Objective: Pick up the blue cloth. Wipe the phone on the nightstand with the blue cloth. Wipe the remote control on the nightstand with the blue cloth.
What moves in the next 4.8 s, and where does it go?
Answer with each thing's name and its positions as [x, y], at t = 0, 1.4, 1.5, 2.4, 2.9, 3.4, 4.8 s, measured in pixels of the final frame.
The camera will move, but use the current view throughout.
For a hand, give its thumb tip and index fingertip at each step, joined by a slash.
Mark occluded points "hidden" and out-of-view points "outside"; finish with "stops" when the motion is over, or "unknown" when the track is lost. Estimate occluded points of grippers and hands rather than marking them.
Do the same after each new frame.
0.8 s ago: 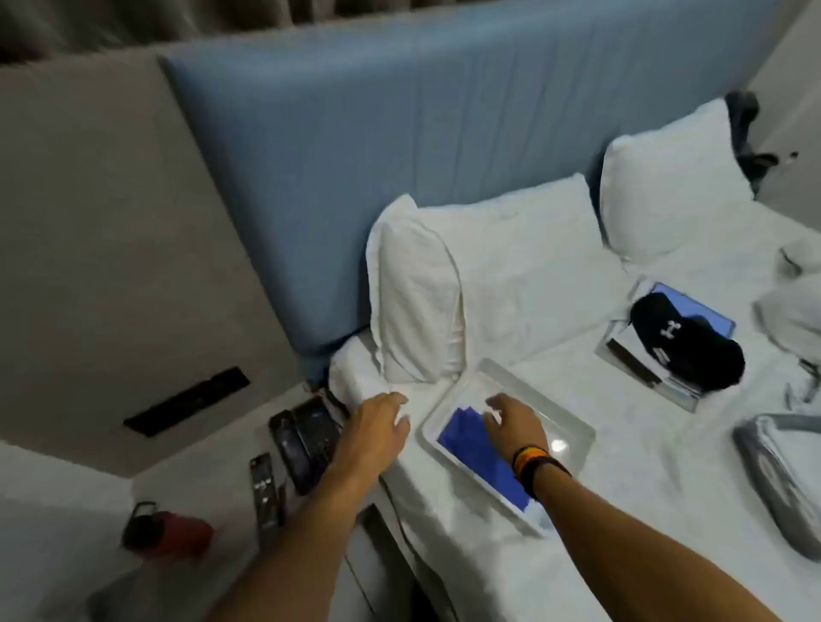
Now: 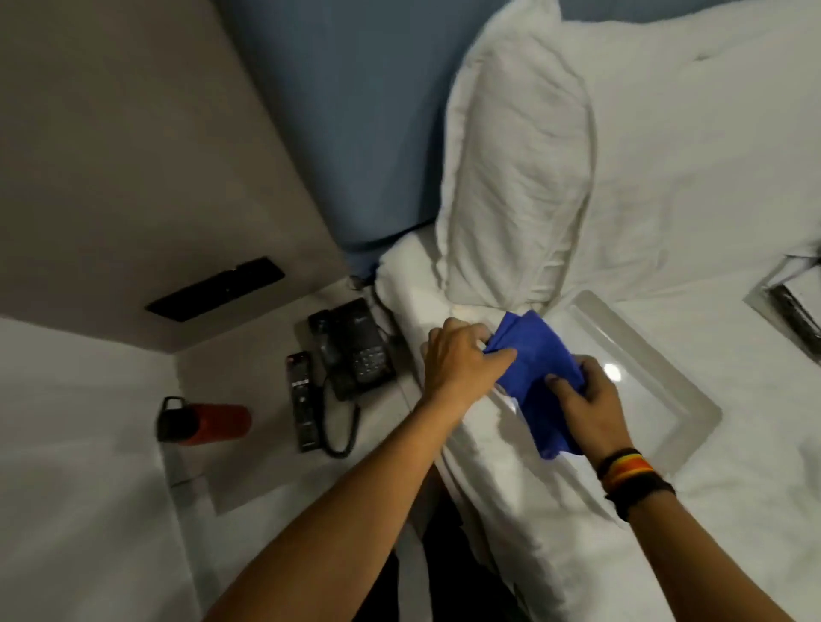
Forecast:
blue cloth: [540, 380] [364, 376] [383, 400] [386, 387] [334, 392] [267, 361] [286, 368]
black remote control: [303, 401] hidden hidden hidden [282, 386] [208, 415] [183, 402]
left hand: [511, 348]/[492, 358] [323, 360]/[325, 359] [324, 358]/[323, 358] [331, 365]/[317, 337] [321, 410]/[303, 411] [237, 406]/[291, 417] [213, 380]/[285, 371]
right hand: [553, 379]/[552, 367] [359, 402]/[331, 374] [383, 428]/[344, 398] [393, 422]/[368, 384] [348, 400]/[334, 363] [294, 375]/[263, 348] [301, 395]/[278, 376]

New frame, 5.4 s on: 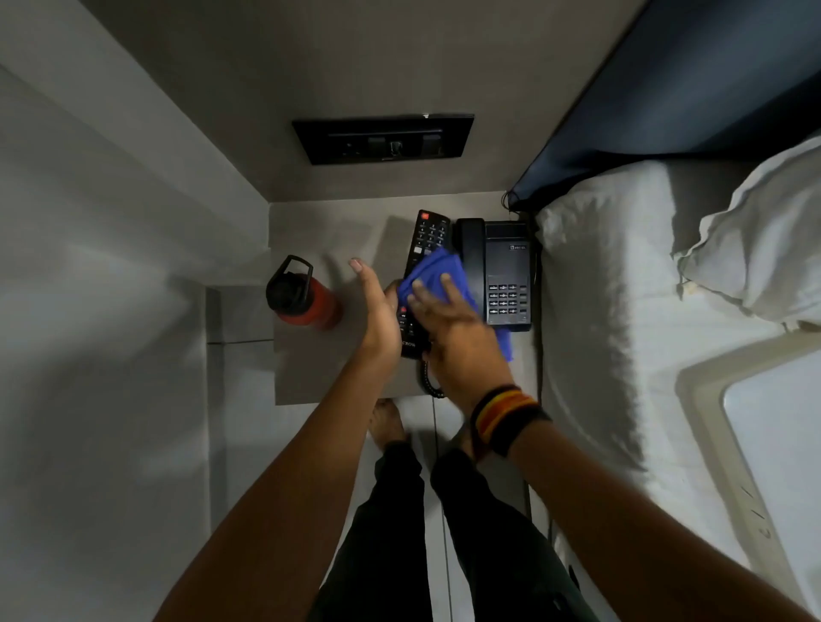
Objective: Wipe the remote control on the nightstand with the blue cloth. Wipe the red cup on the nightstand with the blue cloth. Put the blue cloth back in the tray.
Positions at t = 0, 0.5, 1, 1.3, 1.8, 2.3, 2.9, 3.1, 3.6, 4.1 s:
blue cloth: [449, 289] [466, 377] [421, 350] [372, 305] [358, 334] [302, 287] [411, 363] [405, 363] [518, 412] outside
black remote control: [419, 276] [399, 300] stops
red bottle with black lid: [305, 300] [305, 300] [305, 300] [309, 282] [306, 278] [292, 281] [307, 291] [309, 296] [302, 293] [302, 293]
left hand: [356, 267]/[404, 277] [399, 316]/[392, 321] [328, 319]/[266, 274] [303, 238]/[293, 243] [282, 225]/[277, 241] [280, 227]/[278, 252] [313, 280]/[293, 268] [324, 294]/[278, 259] [524, 285]/[504, 303] outside
right hand: [443, 337]/[413, 293] [494, 405]/[464, 370] [440, 367]/[418, 331] [395, 315]/[367, 275] [365, 385]/[326, 362] [336, 329]/[298, 285] [426, 349]/[425, 335] [405, 337]/[411, 326] [553, 383]/[516, 360] outside

